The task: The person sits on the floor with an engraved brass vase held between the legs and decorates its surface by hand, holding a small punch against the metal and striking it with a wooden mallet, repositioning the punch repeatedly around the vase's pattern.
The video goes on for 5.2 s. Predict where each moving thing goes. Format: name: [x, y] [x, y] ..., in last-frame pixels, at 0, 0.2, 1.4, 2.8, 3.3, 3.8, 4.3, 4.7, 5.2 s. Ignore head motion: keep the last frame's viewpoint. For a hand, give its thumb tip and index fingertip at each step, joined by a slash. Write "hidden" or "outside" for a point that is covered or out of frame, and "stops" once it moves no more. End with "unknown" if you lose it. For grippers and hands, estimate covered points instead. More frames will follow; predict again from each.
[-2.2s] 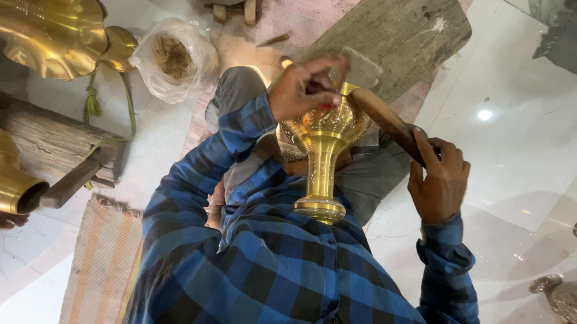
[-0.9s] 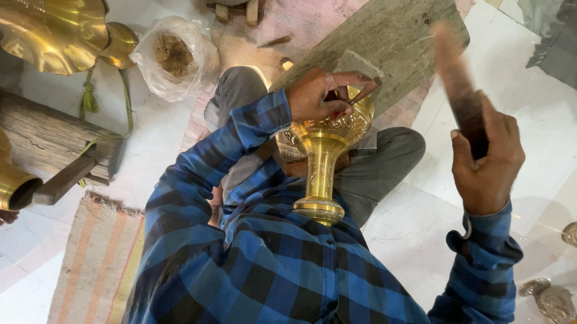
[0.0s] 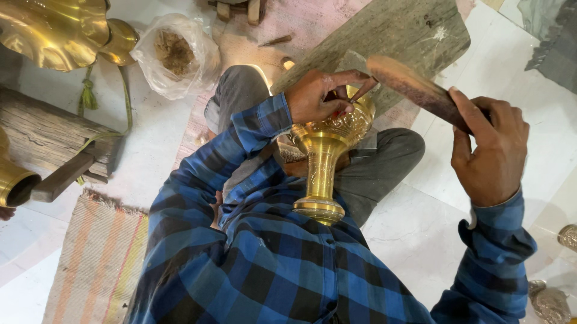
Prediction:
flat wooden mallet: [428, 95] [431, 93] [431, 83] [428, 76] [423, 73] [422, 67] [422, 55] [423, 74] [426, 87]
small metal punch: [362, 91] [361, 90] [356, 85] [350, 83] [346, 85] [345, 84] [342, 88] [339, 88] [333, 90]
left hand: [350, 109]/[369, 76] [349, 111]/[368, 75] [348, 106]/[360, 69] [344, 106]/[350, 72] [342, 108]/[343, 74] [344, 107]/[338, 74] [343, 107]/[337, 76] [340, 109]/[336, 79] [339, 108]/[330, 81]
right hand: [460, 126]/[466, 89] [464, 123]/[456, 88] [470, 111]/[458, 77] [476, 97]/[451, 63] [479, 95]/[453, 63] [476, 99]/[457, 64] [466, 99]/[447, 56] [476, 97]/[450, 67] [461, 99]/[436, 79]

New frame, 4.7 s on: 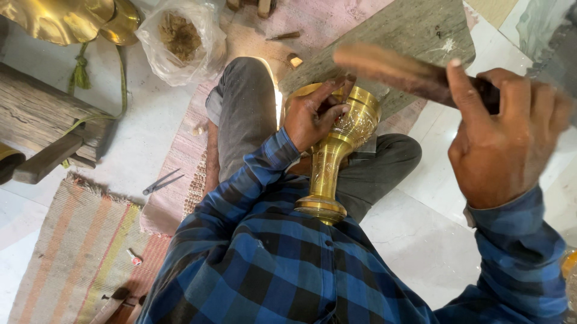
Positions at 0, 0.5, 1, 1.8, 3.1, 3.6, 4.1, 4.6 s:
flat wooden mallet: [433, 83] [434, 95] [414, 106] [395, 88] [414, 96] [410, 91] [396, 90] [391, 90]
small metal punch: [346, 90] [340, 91] [325, 103] [319, 107] stops
left hand: [345, 110]/[343, 81] [344, 109]/[338, 81] [333, 113]/[322, 89] [331, 115]/[322, 90] [333, 115]/[325, 93] [331, 116]/[323, 95] [332, 114]/[324, 96] [331, 114]/[325, 103]
right hand: [482, 110]/[461, 78] [467, 111]/[446, 89] [438, 125]/[416, 103] [425, 109]/[389, 77] [423, 105]/[398, 84] [432, 102]/[397, 77] [434, 108]/[396, 80] [430, 108]/[397, 78]

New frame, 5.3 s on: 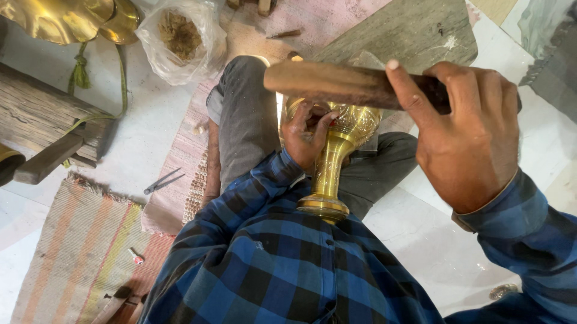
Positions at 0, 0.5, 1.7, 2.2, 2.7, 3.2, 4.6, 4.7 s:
flat wooden mallet: [389, 90] [388, 97] [384, 100] [376, 110] [385, 109] [377, 112] [380, 163] [394, 162]
small metal punch: [320, 110] hidden hidden hidden hidden hidden [384, 126] [383, 129]
left hand: [334, 114]/[327, 101] [333, 119]/[326, 107] [331, 120]/[324, 105] [329, 125]/[328, 116] [328, 123]/[322, 112] [330, 124]/[322, 114] [364, 134]/[395, 120] [364, 134]/[394, 125]
right hand: [431, 104]/[397, 78] [418, 111]/[386, 83] [428, 117]/[388, 86] [408, 112]/[372, 91] [402, 118]/[375, 93] [403, 114]/[369, 94] [375, 185]/[393, 168] [378, 188]/[399, 169]

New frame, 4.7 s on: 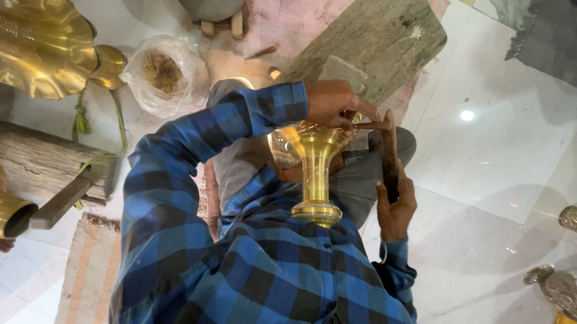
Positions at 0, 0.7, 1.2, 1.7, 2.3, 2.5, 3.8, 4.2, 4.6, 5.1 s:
flat wooden mallet: [389, 157] [436, 156] [462, 145] [459, 145] [490, 145] [404, 143] [430, 84] [423, 77] [415, 72] [420, 103]
small metal punch: [370, 126] [367, 126] [368, 121] [366, 119] [364, 119] [360, 89] [347, 90] [345, 88] [340, 88] [326, 92]
left hand: [351, 134]/[379, 120] [350, 134]/[375, 121] [351, 131]/[374, 115] [349, 130]/[374, 110] [345, 127]/[369, 112] [351, 105]/[369, 79] [341, 111]/[352, 77] [339, 109]/[348, 76] [336, 110]/[342, 77] [333, 105]/[335, 78]
right hand: [379, 184]/[396, 162] [417, 177]/[442, 154] [428, 174]/[453, 150] [432, 170]/[459, 146] [425, 167]/[460, 145] [414, 174]/[425, 145] [457, 107]/[435, 68] [450, 108]/[446, 61] [448, 108]/[438, 65] [448, 124]/[429, 91]

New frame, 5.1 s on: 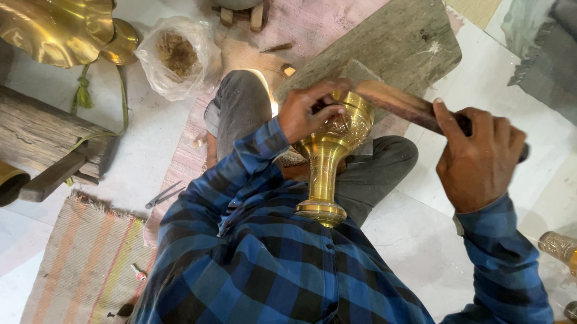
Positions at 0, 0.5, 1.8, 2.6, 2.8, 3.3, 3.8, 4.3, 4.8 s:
flat wooden mallet: [431, 116] [432, 100] [419, 107] [383, 144] [373, 148] [368, 167] [378, 188] [372, 185] [378, 178]
small metal punch: [339, 95] [329, 104] [323, 112] [278, 85] [283, 83] [273, 130] [299, 160] [302, 156] [282, 158]
left hand: [344, 109]/[349, 82] [334, 116]/[329, 92] [334, 120]/[328, 106] [291, 98]/[280, 72] [297, 101]/[285, 71] [284, 129]/[274, 120] [313, 168]/[302, 150] [316, 165]/[306, 151] [293, 167]/[284, 152]
right hand: [456, 140]/[442, 106] [455, 120]/[438, 94] [435, 118]/[411, 93] [378, 171]/[395, 148] [372, 174]/[387, 150] [351, 171]/[351, 169] [329, 219]/[337, 199] [322, 215]/[332, 198] [324, 208]/[337, 195]

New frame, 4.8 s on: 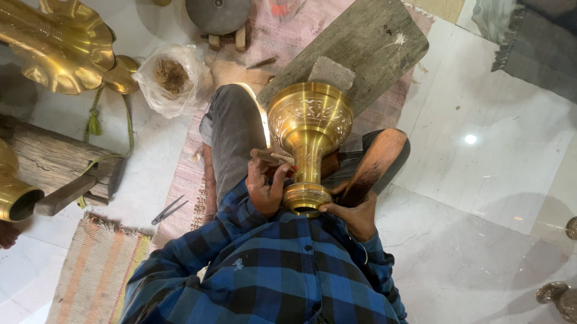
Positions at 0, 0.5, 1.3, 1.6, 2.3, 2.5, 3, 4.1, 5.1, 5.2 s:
engraved brass vase: [309, 139] [309, 144] [305, 151] stops
flat wooden mallet: [371, 170] [367, 172] [325, 183] [326, 183] [399, 142] [377, 150] [381, 148] [398, 131] [405, 127] [435, 111]
small metal punch: [272, 158] [280, 161] [296, 176] [286, 157] [340, 99] [345, 109] [347, 111] stops
left hand: [284, 166]/[274, 152] [294, 167]/[284, 159] [310, 189]/[304, 168] [295, 166]/[290, 153] [328, 117]/[341, 92] [329, 124]/[346, 104] [332, 125]/[352, 104] stops
right hand: [321, 206]/[333, 193] [324, 213]/[335, 196] [309, 230]/[315, 194] [319, 226]/[321, 194] [385, 171]/[402, 150] [385, 177]/[396, 151] [403, 172]/[400, 145] [412, 158]/[419, 130] [415, 154]/[423, 123] [413, 153]/[427, 124]

